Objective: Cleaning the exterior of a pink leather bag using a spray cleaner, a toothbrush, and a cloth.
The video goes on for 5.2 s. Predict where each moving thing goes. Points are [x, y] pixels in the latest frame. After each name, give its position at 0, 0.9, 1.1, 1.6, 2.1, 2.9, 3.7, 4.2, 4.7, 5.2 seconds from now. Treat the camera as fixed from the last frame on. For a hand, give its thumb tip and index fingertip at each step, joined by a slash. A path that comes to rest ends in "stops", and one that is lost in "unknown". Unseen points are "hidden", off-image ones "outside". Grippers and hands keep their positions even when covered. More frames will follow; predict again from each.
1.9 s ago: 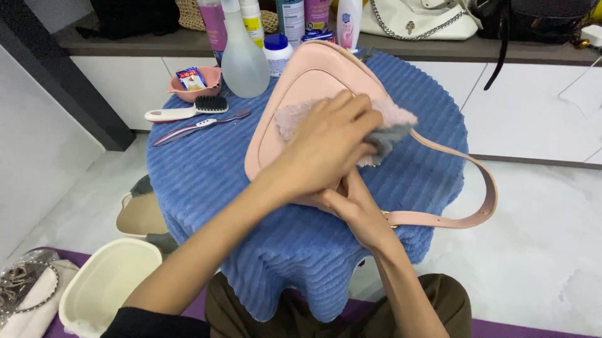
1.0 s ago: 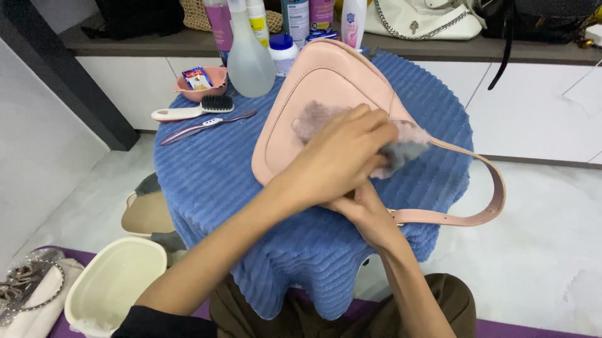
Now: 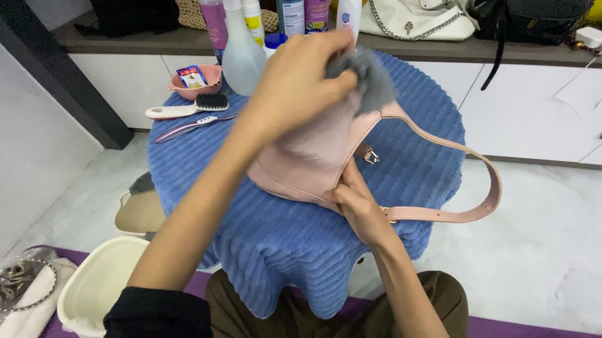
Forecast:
pink leather handbag: [315, 136] [315, 117] [315, 121] [314, 119] [317, 122] [311, 116] [314, 121] [317, 124] [318, 135] [318, 107]
pink and grey cleaning cloth: [343, 103] [314, 166] [308, 159] [309, 149] [286, 162] [332, 164] [259, 151] [331, 97] [333, 52] [402, 128]
left hand: [350, 91]/[353, 80] [306, 151]/[289, 160] [299, 146]/[297, 148] [293, 152]/[305, 139] [273, 171]/[283, 153] [328, 179]/[341, 161] [258, 158]/[260, 132] [319, 110]/[330, 89] [330, 69]/[336, 50] [379, 127]/[385, 131]
right hand: [327, 199]/[317, 150] [356, 166]/[315, 148] [355, 166]/[314, 146] [356, 167]/[318, 149] [363, 163]/[323, 144] [369, 160]/[324, 147] [384, 157]/[317, 144] [381, 158]/[312, 145] [326, 175]/[321, 142] [328, 193]/[320, 186]

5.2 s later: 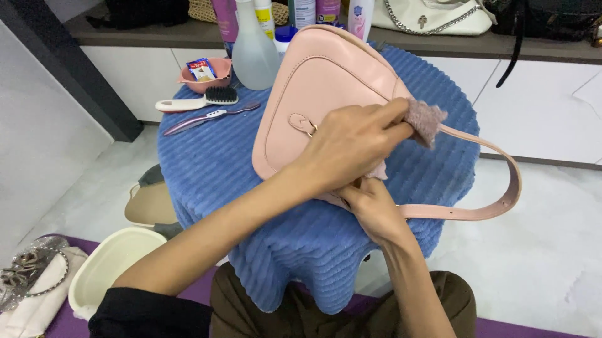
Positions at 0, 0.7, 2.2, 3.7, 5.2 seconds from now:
pink leather handbag: [327, 105] [352, 102] [332, 128] [330, 124] [326, 114]
pink and grey cleaning cloth: [414, 127] [309, 124] [374, 58] [299, 115] [397, 112]
left hand: [390, 126]/[396, 129] [306, 84]/[319, 75] [359, 73]/[365, 59] [287, 125]/[302, 104] [379, 144]/[395, 107]
right hand: [335, 191]/[327, 184] [328, 189]/[336, 149] [324, 183]/[335, 135] [330, 174]/[343, 129] [401, 140]/[330, 142]

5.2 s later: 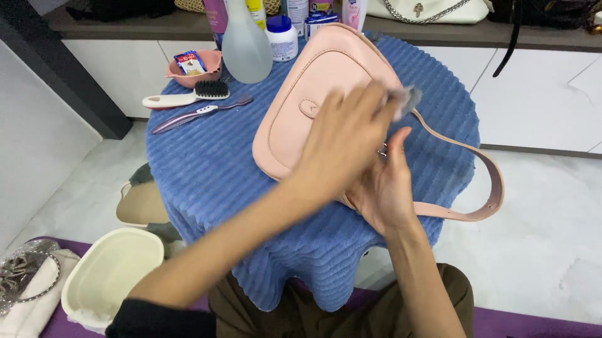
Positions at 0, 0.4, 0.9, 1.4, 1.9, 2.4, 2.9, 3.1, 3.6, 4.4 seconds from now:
pink leather handbag: [325, 105] [331, 103] [327, 107] [329, 109] [335, 108] [306, 87] [333, 75] [328, 79] [325, 73] [384, 61]
pink and grey cleaning cloth: [400, 101] [345, 171] [351, 116] [392, 119] [282, 161] [291, 112] [245, 130] [274, 127] [272, 129] [198, 84]
left hand: [381, 135]/[398, 96] [332, 183]/[338, 175] [333, 119]/[350, 101] [361, 117]/[377, 93] [268, 165]/[273, 154] [294, 135]/[297, 120] [265, 117]/[244, 102] [312, 138]/[257, 67] [301, 126]/[271, 95] [171, 25]/[207, 46]
right hand: [404, 131]/[329, 134] [402, 129]/[337, 127] [401, 135]/[335, 125] [397, 130]/[339, 119] [321, 180]/[336, 155] [340, 143]/[344, 139] [380, 52]/[381, 13] [363, 30]/[360, 4] [338, 80]/[352, 62] [430, 13]/[440, 14]

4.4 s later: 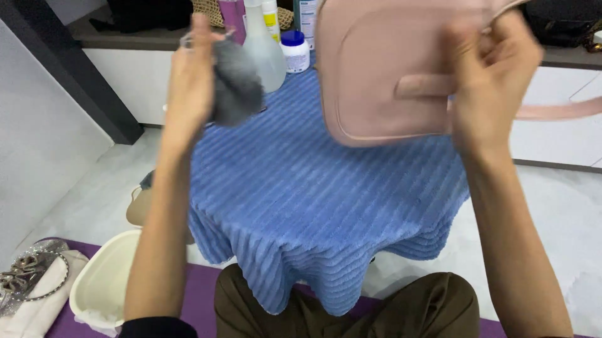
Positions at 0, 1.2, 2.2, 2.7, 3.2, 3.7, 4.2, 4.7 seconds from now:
pink leather handbag: [400, 70] hidden hidden [366, 112] [408, 93] [428, 70] [393, 95] [391, 97]
pink and grey cleaning cloth: [233, 83] [152, 276] [162, 281] [179, 276] stops
translucent spray bottle with blue trigger: [264, 54] [264, 54] [264, 54] [264, 54] [294, 60] [319, 120] [327, 120] [332, 119]
left hand: [206, 30]/[233, 52] [138, 266]/[139, 270] [135, 306]/[116, 313] [196, 81]/[194, 66] [305, 6]/[301, 4] [358, 45]/[355, 36] [395, 53]/[385, 48] [403, 48]/[392, 44]

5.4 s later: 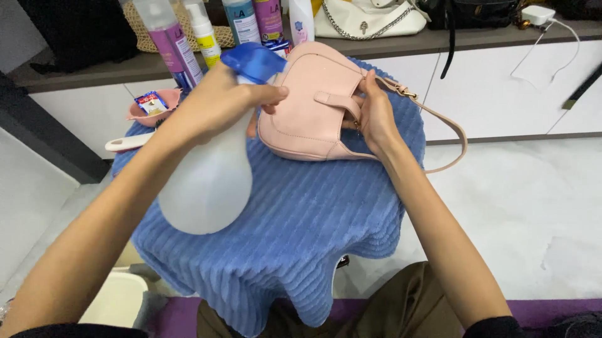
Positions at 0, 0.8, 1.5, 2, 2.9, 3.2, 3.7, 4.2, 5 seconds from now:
pink leather handbag: [310, 103] [312, 103] [310, 103] [308, 107] [307, 118] [307, 115] [315, 108] [303, 124] [300, 129]
translucent spray bottle with blue trigger: [211, 171] [203, 189] [207, 84] [207, 90] stops
purple and white toothbrush: [138, 151] [138, 151] [138, 151] [138, 151] [240, 165] [253, 169] [267, 162] [197, 168] [201, 198]
left hand: [280, 91]/[275, 90] [280, 121]/[274, 116] [205, 5]/[195, 4] [165, 98]/[154, 97] [237, 184]/[239, 165] [244, 192]/[245, 180] [262, 186]/[263, 176] [201, 192]/[199, 182] [208, 214]/[208, 207]
right hand: [375, 72]/[342, 77] [376, 73]/[341, 79] [374, 74]/[339, 80] [364, 85]/[340, 84] [349, 100]/[341, 118] [353, 99]/[343, 116] [362, 96]/[353, 113] [357, 127]/[337, 135] [354, 134]/[331, 145]

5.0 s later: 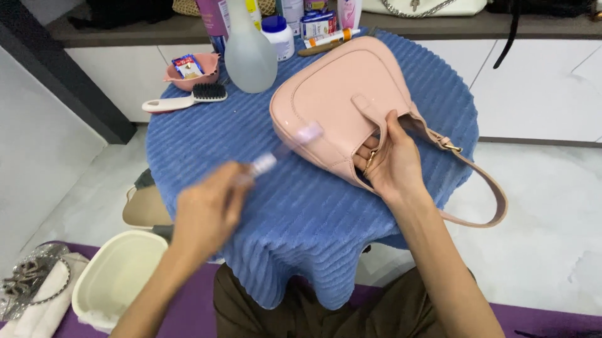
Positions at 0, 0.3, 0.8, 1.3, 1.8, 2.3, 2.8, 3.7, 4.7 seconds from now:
pink leather handbag: [340, 105] [340, 106] [339, 104] [346, 107] [346, 105] [362, 95] [355, 96] [352, 101] [336, 109]
purple and white toothbrush: [262, 164] [267, 172] [286, 189] [289, 180] [244, 145] [259, 149] [300, 172] [270, 161] [248, 172]
left hand: [246, 183]/[247, 176] [248, 191]/[248, 184] [262, 207]/[266, 201] [267, 196]/[271, 184] [230, 166]/[230, 161] [246, 169]/[245, 161] [280, 191]/[284, 182] [255, 180]/[255, 171] [238, 190]/[239, 180]
right hand: [399, 116]/[371, 125] [398, 118]/[368, 125] [396, 114]/[362, 128] [402, 117]/[376, 124] [407, 122]/[381, 128] [422, 114]/[389, 113] [419, 116]/[380, 118] [415, 118]/[378, 124] [404, 121]/[369, 133]

